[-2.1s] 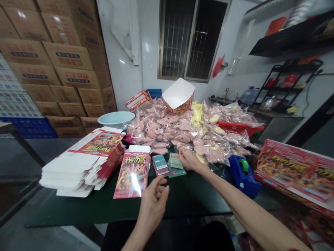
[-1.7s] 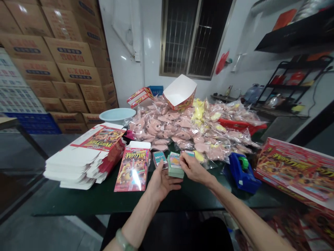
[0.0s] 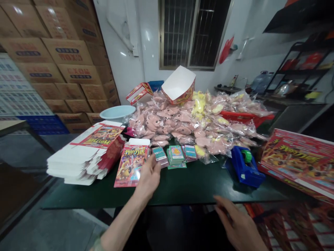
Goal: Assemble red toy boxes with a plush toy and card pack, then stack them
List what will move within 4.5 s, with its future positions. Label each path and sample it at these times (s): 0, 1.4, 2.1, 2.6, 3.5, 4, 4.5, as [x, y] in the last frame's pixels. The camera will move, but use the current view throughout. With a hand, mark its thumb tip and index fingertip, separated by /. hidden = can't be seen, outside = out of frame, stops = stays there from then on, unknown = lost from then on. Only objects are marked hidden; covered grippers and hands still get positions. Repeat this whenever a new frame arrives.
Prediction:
red printed toy box: [132, 165] [132, 165] [132, 165] [132, 165] [149, 183] [134, 181] [135, 183]
stack of teal cards with pink edges: [160, 156] [163, 171] [164, 162] [165, 155] [160, 156] stops
right hand: [219, 209]/[211, 199] [167, 174]/[167, 178] outside outside [158, 179]/[169, 159] [189, 159]/[188, 148] [192, 157]/[193, 158]

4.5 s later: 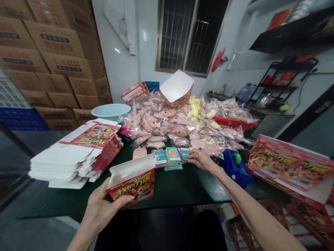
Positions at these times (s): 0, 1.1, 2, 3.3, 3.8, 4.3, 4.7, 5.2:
red printed toy box: [134, 185] [141, 209] [138, 207] [154, 183] [148, 182] [158, 179] [156, 181] [157, 182]
left hand: [132, 194]/[126, 179] [128, 217]/[130, 202] [128, 217]/[131, 200] [147, 198]/[148, 186] [143, 189]/[130, 167] [143, 177]/[140, 167] [143, 166]/[140, 161] [143, 169]/[149, 169]
right hand: [188, 159]/[189, 160] [196, 145]/[189, 141] [176, 155]/[179, 159] [176, 179]/[161, 172] [145, 189]/[147, 165] [173, 175]/[180, 159] [176, 171]/[170, 166] [178, 173]/[172, 167]

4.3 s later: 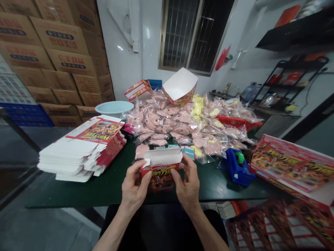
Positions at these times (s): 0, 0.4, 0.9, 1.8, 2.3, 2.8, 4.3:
left hand: [147, 172]/[144, 162] [147, 161]/[144, 155] [148, 163]/[153, 164] [148, 167]/[156, 167] [156, 172]/[152, 164] [160, 174]/[156, 165] [159, 173]/[154, 162]
right hand: [176, 170]/[183, 155] [179, 166]/[174, 162] [182, 169]/[176, 163] [180, 175]/[173, 167] [191, 170]/[196, 156] [249, 161]/[249, 164] [178, 176]/[198, 153]

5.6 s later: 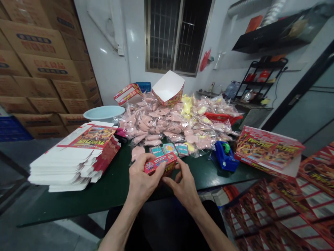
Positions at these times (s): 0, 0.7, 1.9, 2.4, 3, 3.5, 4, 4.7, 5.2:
red printed toy box: [162, 167] [166, 168] [286, 148] hidden hidden hidden hidden hidden hidden
red printed toy box: [87, 139] [87, 139] hidden hidden [73, 144] [67, 147] [138, 168] [148, 164] [143, 167]
left hand: [162, 163]/[157, 158] [155, 151]/[160, 153] unknown
right hand: [164, 178]/[174, 159] [180, 157]/[179, 148] [296, 140]/[300, 137] [288, 154]/[299, 144] [169, 134]/[165, 132] [86, 123]/[95, 122] [135, 154]/[140, 157] [158, 153]/[163, 143] [158, 163]/[157, 153]

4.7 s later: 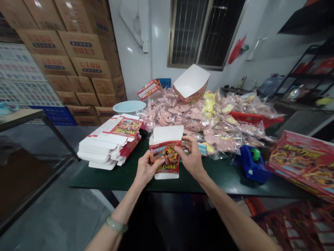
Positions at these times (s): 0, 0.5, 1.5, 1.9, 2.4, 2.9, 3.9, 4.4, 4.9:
red printed toy box: [166, 156] [164, 160] [169, 163] [172, 164] [172, 163] [171, 160] [168, 160] [172, 162] [170, 165]
left hand: [164, 160]/[160, 151] [156, 156]/[140, 142] [156, 154]/[158, 157] [163, 155]/[167, 154] [162, 157]/[169, 153] [166, 159]/[160, 145] [168, 157]/[157, 143] [167, 158]/[159, 147] [167, 163]/[160, 150]
right hand: [177, 148]/[182, 139] [176, 157]/[176, 148] [185, 158]/[180, 153] [185, 156]/[182, 152] [186, 156]/[182, 152] [199, 156]/[197, 146] unknown

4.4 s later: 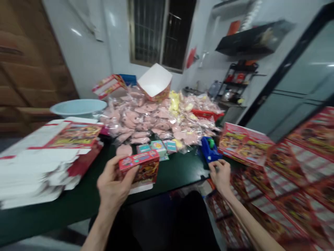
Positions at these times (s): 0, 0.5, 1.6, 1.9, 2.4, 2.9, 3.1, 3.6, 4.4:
red printed toy box: [140, 170] [138, 174] [141, 167] [124, 174] [127, 177] [123, 182] [120, 186] [111, 190] [99, 195]
left hand: [134, 167]/[123, 157] [135, 173]/[123, 160] [135, 163]/[137, 154] [96, 177]/[90, 168] [126, 180]/[120, 175] [124, 186]/[117, 185] [120, 191]/[114, 190] [113, 195]/[105, 191] [101, 200]/[92, 198]

